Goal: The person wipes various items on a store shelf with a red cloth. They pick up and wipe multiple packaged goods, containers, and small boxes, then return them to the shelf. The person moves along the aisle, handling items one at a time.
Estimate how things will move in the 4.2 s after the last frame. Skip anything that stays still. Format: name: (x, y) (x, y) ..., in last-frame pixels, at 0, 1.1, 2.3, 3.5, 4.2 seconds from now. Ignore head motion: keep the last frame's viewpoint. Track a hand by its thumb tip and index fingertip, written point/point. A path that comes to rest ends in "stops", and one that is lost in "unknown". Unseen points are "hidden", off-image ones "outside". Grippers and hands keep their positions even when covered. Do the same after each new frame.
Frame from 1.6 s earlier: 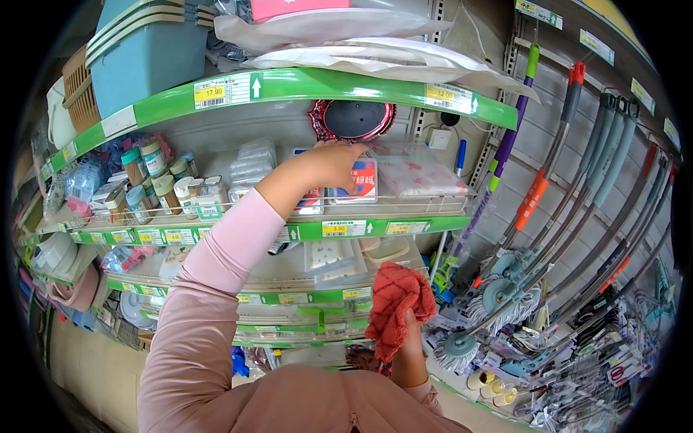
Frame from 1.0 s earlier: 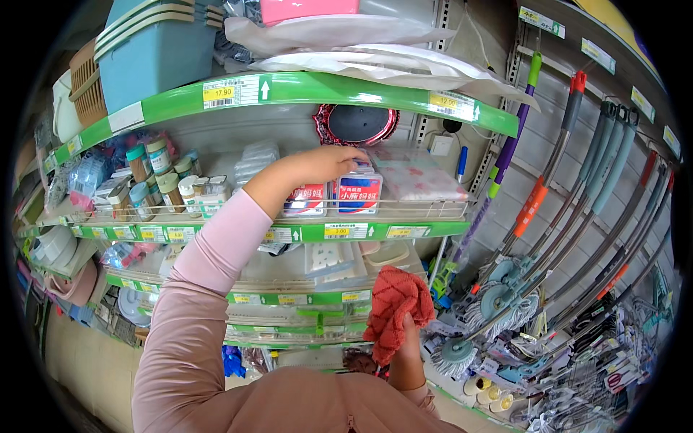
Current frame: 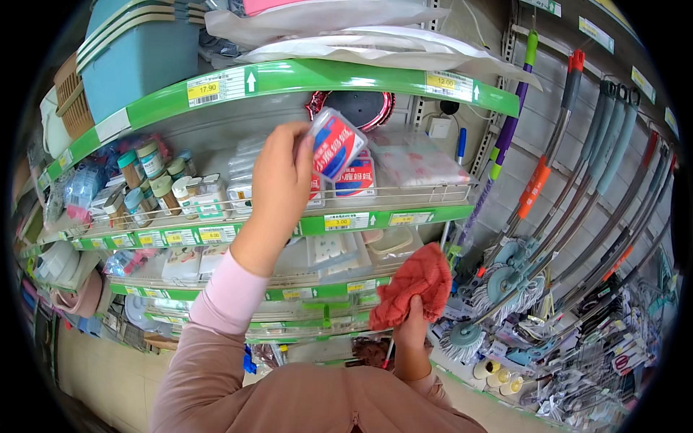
red cloth: (416, 286) (431, 277) (384, 290) (450, 299) (444, 300)
floss pick box with red and blue label: (337, 143) (392, 288) (392, 278) (358, 166) (353, 167)
left hand: (309, 142)/(306, 130) (389, 310)/(396, 273) (364, 295)/(370, 275) (352, 185)/(358, 152) (352, 162)/(362, 132)
right hand: (411, 295)/(413, 276) (409, 285)/(440, 251) (393, 279)/(371, 269) (457, 300)/(442, 288) (450, 299)/(437, 287)

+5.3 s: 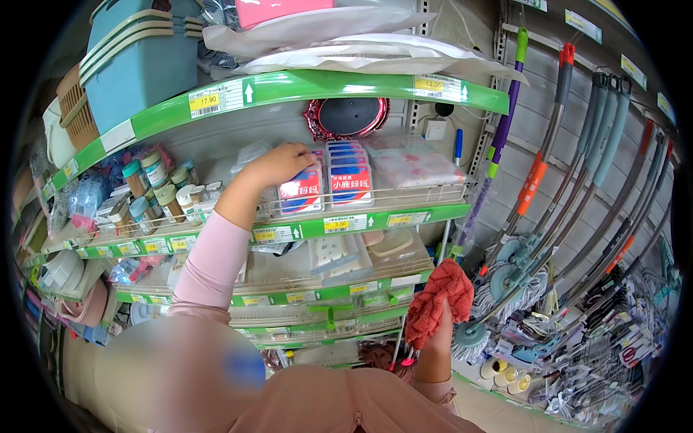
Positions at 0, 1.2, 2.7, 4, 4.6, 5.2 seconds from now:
red cloth: (439, 300) (440, 300) (356, 294) (413, 296) (426, 300) (419, 297)
left hand: (311, 161)/(308, 156) (305, 152)/(312, 144) (341, 299)/(340, 239) (304, 162)/(299, 148) (304, 190)/(309, 167) (302, 196)/(317, 158)
right hand: (445, 299)/(432, 286) (446, 299)/(434, 287) (343, 308)/(356, 283) (414, 300)/(405, 283) (426, 303)/(421, 286) (419, 300)/(415, 284)

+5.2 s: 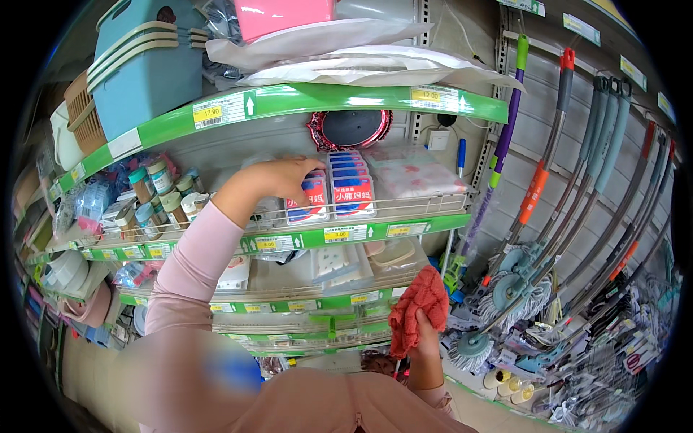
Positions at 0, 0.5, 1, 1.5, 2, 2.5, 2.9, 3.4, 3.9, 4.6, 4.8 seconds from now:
red cloth: (419, 306) (432, 316) (360, 323) (313, 333) (303, 327) (253, 319) (252, 329) (168, 284) (174, 276) (180, 284) (198, 290)
round toothpick jar with teal lid: (142, 185) (142, 185) (142, 185) (142, 185) (142, 185) (142, 185) (133, 181) (163, 285) (167, 295) (181, 303) (173, 286)
left hand: (303, 206)/(318, 168) (235, 226)/(235, 214) (266, 347)/(265, 341) (293, 353)/(293, 344) (240, 323)/(241, 314) (131, 205)/(115, 184) (141, 194)/(129, 169) (160, 297)/(151, 267) (165, 305)/(154, 278) (178, 311)/(169, 281) (170, 305)/(163, 268)
right hand: (418, 310)/(415, 293) (438, 316)/(427, 305) (376, 324)/(361, 323) (323, 328)/(313, 326) (310, 317)/(301, 316) (258, 310)/(256, 308) (259, 325)/(263, 319) (162, 277)/(172, 253) (166, 279)/(175, 257) (171, 295)/(186, 265) (184, 299)/(203, 273)

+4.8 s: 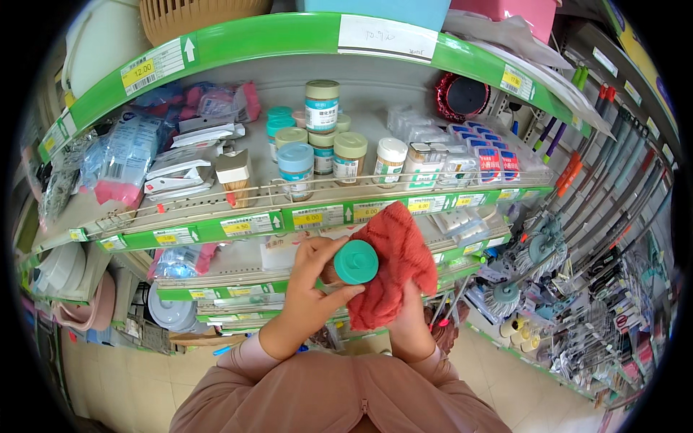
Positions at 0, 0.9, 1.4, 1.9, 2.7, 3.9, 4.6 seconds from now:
red cloth: (394, 261) (365, 269) (387, 276) (406, 286) (399, 295) (358, 267) (365, 262)
round toothpick jar with teal lid: (351, 265) (335, 266) (255, 127) (279, 100) stops
square toothpick box with beige lid: (234, 178) (234, 178) (234, 178) (234, 178) (234, 178) (318, 270) (328, 261)
left hand: (360, 292)/(349, 243) (345, 293)/(315, 233) (257, 153)/(244, 97) (276, 100)/(278, 72) (242, 149)/(246, 114) (331, 289)/(319, 222) (348, 274)/(327, 220)
right hand: (386, 278)/(382, 240) (339, 297)/(343, 242) (375, 298)/(382, 260) (396, 301)/(408, 272) (391, 307)/(399, 284) (336, 275)/(348, 245) (374, 247)/(380, 212)

